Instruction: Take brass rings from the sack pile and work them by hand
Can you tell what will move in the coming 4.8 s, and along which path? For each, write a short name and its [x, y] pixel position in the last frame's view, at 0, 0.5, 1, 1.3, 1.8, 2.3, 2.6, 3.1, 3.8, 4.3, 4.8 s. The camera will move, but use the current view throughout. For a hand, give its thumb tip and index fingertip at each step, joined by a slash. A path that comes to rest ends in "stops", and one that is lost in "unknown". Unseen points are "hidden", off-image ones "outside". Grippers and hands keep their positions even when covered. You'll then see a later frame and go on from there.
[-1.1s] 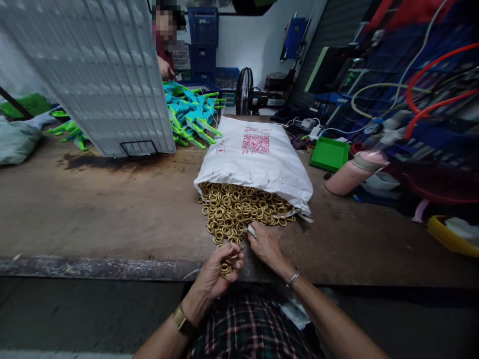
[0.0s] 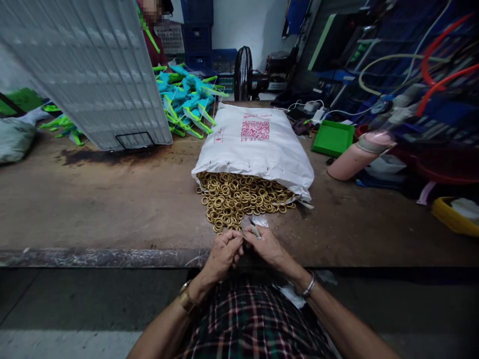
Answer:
small knife with taped handle: [254, 229] [251, 240] [252, 226] [246, 215] [251, 215] [246, 227] [246, 228] [251, 225] [242, 238] [247, 219] [251, 223]
handful of brass rings: hidden hidden hidden [229, 258] [223, 251] [220, 238] [225, 242] [225, 241] [225, 239] [225, 254] [219, 251]
brass ring: [243, 234] [244, 237] [250, 243] hidden hidden hidden hidden hidden hidden hidden hidden
left hand: [244, 236]/[244, 244] [243, 235]/[242, 245] [246, 243]/[246, 251] [235, 237]/[236, 246] [230, 233]/[228, 238] [231, 229]/[232, 237] [236, 237]/[239, 240] [239, 233]/[239, 240] [237, 232]/[235, 240] [230, 234]/[231, 242] [225, 234]/[227, 238]
right hand: [243, 232]/[248, 242] [248, 241]/[246, 247] [254, 230]/[249, 229] [244, 215]/[244, 215] [246, 215]/[245, 220] [239, 225]/[238, 231] [237, 228]/[239, 236] [238, 226]/[241, 239] [247, 243]/[238, 239] [246, 220]/[245, 221] [246, 224]/[244, 226]

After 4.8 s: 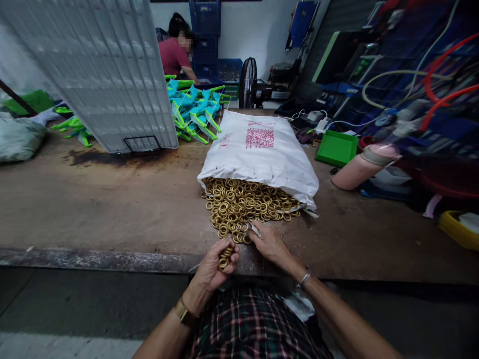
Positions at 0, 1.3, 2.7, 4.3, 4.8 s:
small knife with taped handle: [255, 230] [260, 229] [253, 240] [255, 232] [259, 235]
handful of brass rings: [225, 258] [235, 242] [239, 239] hidden hidden
left hand: [230, 240]/[232, 245] [247, 236]/[248, 243] [252, 236]/[250, 244] unknown
right hand: [250, 231]/[249, 233] [249, 227]/[250, 238] [260, 248]/[249, 241] [263, 237]/[256, 226] [266, 239]/[259, 234]

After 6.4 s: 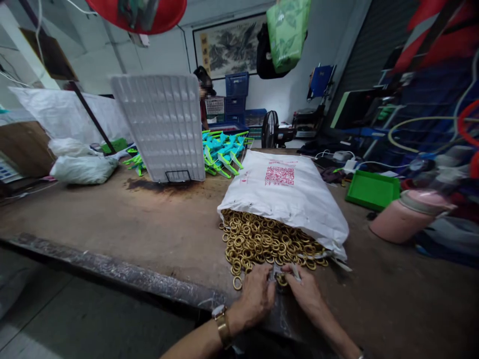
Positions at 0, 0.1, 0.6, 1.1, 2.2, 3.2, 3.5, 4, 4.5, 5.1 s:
small knife with taped handle: [295, 271] [293, 269] [293, 263] [291, 266] [283, 271] [290, 270] [290, 270] [287, 270] [285, 272] [276, 284]
brass ring: [282, 280] [280, 277] [278, 268] [278, 270] [276, 269] [273, 271] [273, 270] [272, 271] [269, 273] [272, 277]
left hand: [271, 284]/[275, 269] [270, 285]/[274, 265] [279, 272]/[279, 267] [268, 262]/[275, 264] [270, 264]/[265, 263] [272, 268]/[269, 276] [272, 270]/[271, 278] [272, 275]/[273, 279] [269, 276]/[269, 281] [268, 276]/[268, 283]
right hand: [286, 272]/[282, 272] [284, 270]/[279, 270] [277, 263]/[279, 266] [279, 267]/[279, 267] [272, 271]/[270, 262] [276, 267]/[278, 277] [274, 266]/[278, 278] [272, 268]/[275, 277] [271, 269]/[274, 280] [279, 291]/[271, 290]

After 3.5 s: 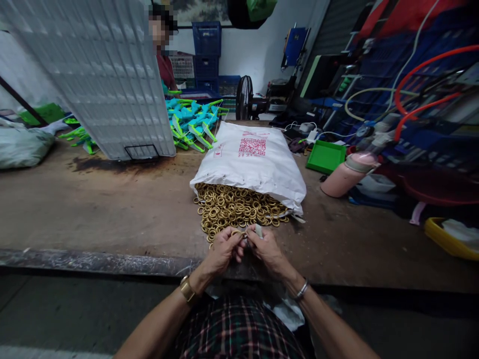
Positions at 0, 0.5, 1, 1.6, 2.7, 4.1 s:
small knife with taped handle: [259, 230] [256, 231] [254, 233] [247, 243] [258, 235] [249, 240]
brass ring: [241, 233] [240, 235] [237, 238] [241, 240] [241, 242] [234, 242]
left hand: [243, 233]/[242, 239] [243, 237]/[244, 240] [240, 239]/[240, 242] [239, 239]/[240, 244] [243, 241]/[239, 243] [236, 242]/[236, 249]
right hand: [246, 229]/[249, 238] [244, 231]/[246, 238] [243, 232]/[245, 240] [250, 249]/[243, 249] [246, 236]/[244, 238] [239, 239]/[239, 249]

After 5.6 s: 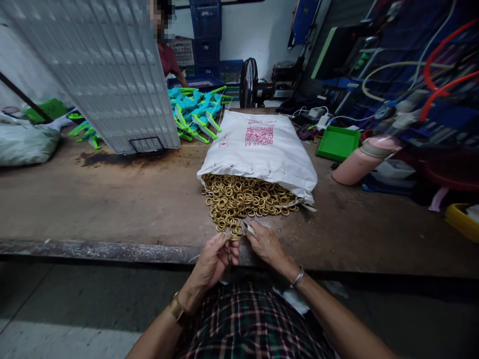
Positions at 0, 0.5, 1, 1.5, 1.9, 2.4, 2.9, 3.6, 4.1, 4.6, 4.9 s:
small knife with taped handle: [250, 228] [240, 224] [254, 224] [259, 230] [256, 226] [257, 225] [251, 234] [255, 226] stops
handful of brass rings: hidden [211, 244] [225, 242] hidden hidden hidden hidden [234, 249] [231, 247] hidden hidden
brass ring: hidden [235, 231] [247, 228] [244, 230] [245, 230] [244, 231] [245, 232] hidden hidden hidden hidden
left hand: [228, 234]/[233, 241] [213, 234]/[213, 239] [228, 228]/[230, 234] [245, 226]/[243, 234] [245, 229]/[246, 236] [245, 230]/[243, 239] [244, 228]/[242, 237] [240, 229]/[241, 236] [237, 228]/[236, 235] [243, 234]/[241, 240] [242, 234]/[242, 240]
right hand: [250, 231]/[247, 232] [240, 226]/[238, 228] [251, 225]/[247, 225] [248, 228]/[244, 227] [247, 224]/[249, 236] [247, 224]/[246, 232] [254, 240]/[249, 242] [248, 227]/[250, 237] [245, 228]/[246, 235] stops

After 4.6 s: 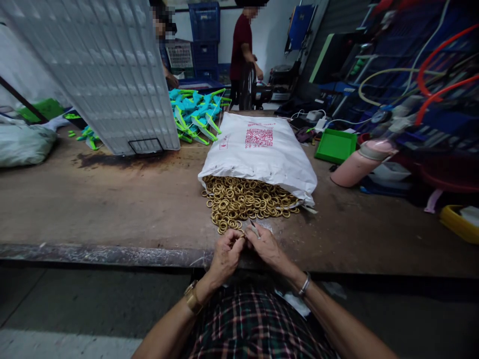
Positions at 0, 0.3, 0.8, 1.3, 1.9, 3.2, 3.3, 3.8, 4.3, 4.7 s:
small knife with taped handle: [255, 229] [255, 229] [254, 237] [248, 240] [247, 229] [262, 227] [263, 227] [264, 224] [263, 226] [260, 230]
brass ring: hidden hidden hidden hidden [239, 234] [249, 235] [250, 234] [250, 233] [249, 234] [246, 232]
left hand: [246, 237]/[244, 243] [244, 237]/[245, 243] [241, 234]/[241, 241] [241, 235]/[239, 243] [218, 232]/[220, 235] [252, 232]/[250, 240] [251, 230]/[249, 239] [253, 230]/[250, 237] [253, 231]/[249, 238] [249, 230]/[247, 239]
right hand: [245, 229]/[248, 238] [246, 230]/[249, 238] [249, 237]/[248, 243] [252, 247]/[243, 244] [245, 231]/[245, 231] [251, 229]/[251, 234] [251, 228]/[251, 234] [254, 226]/[256, 235] [253, 226]/[254, 235] [250, 228]/[249, 235]

